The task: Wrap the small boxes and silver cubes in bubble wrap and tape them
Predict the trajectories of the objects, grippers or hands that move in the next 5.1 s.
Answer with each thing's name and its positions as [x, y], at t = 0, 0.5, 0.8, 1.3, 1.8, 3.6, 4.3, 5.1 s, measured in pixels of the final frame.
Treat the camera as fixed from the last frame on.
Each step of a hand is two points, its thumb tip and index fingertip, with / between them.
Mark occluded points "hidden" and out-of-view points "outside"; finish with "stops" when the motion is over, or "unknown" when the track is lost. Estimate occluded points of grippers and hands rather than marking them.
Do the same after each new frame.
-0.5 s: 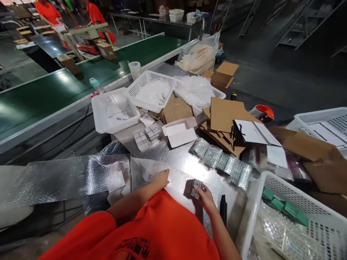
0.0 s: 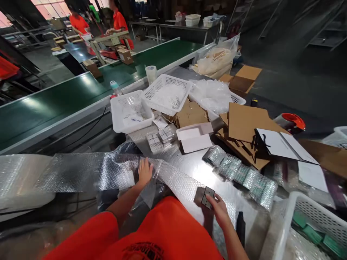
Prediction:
left hand: [152, 167]/[149, 161] [143, 173]/[138, 172] [172, 174]/[172, 164] [203, 212]/[205, 183] [204, 209]/[209, 191] [178, 191]/[182, 180] [180, 190]/[182, 181] [194, 199]/[197, 185]
right hand: [206, 193]/[209, 192] [204, 191]/[207, 191] [202, 190]/[217, 191] [214, 207]/[218, 193] [213, 205]/[207, 188] [204, 185]/[207, 186] [210, 188]/[217, 188] [214, 197]/[217, 193]

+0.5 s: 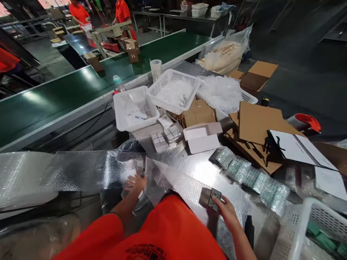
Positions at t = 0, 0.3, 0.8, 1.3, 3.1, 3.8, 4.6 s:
long bubble wrap strip: [136, 170] [143, 172] [146, 174] stops
left hand: [148, 173]/[143, 171] [178, 176]/[178, 165] [211, 214]/[212, 185] [212, 211]/[216, 193] [184, 192]/[188, 180] [186, 191]/[188, 182] [201, 201]/[204, 186]
right hand: [212, 194]/[214, 193] [209, 192]/[224, 193] [222, 210]/[225, 195] [221, 208]/[214, 190] [212, 188]/[213, 187] [218, 191]/[224, 190] [222, 200]/[224, 195]

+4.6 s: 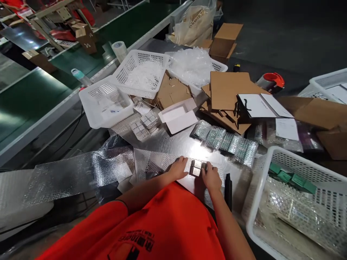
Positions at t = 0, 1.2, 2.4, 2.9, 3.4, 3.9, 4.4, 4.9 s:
bunch of silver cubes: [197, 168] [195, 168] [188, 167] [194, 169] [197, 170] [198, 170] [194, 165] [194, 166]
left hand: [187, 174]/[188, 160] [172, 171]/[176, 162] [170, 172]/[173, 161] [185, 168]/[184, 162] [193, 181]/[197, 159] [193, 178]/[196, 162] [186, 173]/[189, 156] [189, 163]/[189, 169]
right hand: [204, 168]/[207, 163] [191, 175]/[192, 162] [185, 174]/[185, 161] [220, 172]/[222, 168] unknown

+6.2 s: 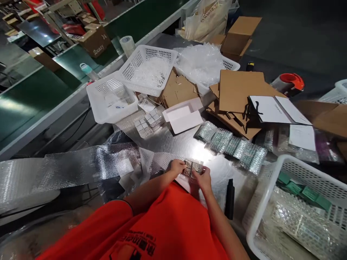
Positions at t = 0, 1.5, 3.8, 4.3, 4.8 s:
long bubble wrap strip: [140, 162] [137, 160] [127, 157] [123, 159] [133, 165]
bunch of silver cubes: [192, 170] [181, 166] [185, 167] [191, 168] [212, 170]
right hand: [193, 170]/[200, 169] [179, 166]/[186, 163] [183, 172]/[182, 165] [183, 171]/[201, 166] [204, 171]/[227, 166]

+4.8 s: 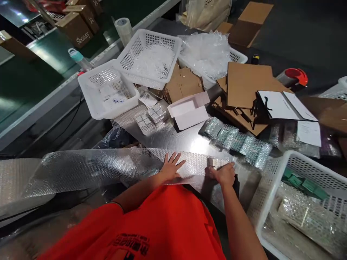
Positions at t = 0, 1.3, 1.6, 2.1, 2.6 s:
long bubble wrap strip: [138, 165] [137, 172] [131, 172] stops
black utility knife: [236, 189] [236, 191] [213, 184] [197, 169] [200, 190]
left hand: [179, 175]/[186, 161] [188, 180]/[193, 163] [187, 177]/[194, 161] [185, 176]/[194, 159] [185, 175]/[195, 159]
right hand: [210, 167]/[233, 162] [234, 199]/[239, 192] [211, 191]/[210, 185] [196, 173]/[196, 172] [203, 198]/[200, 195]

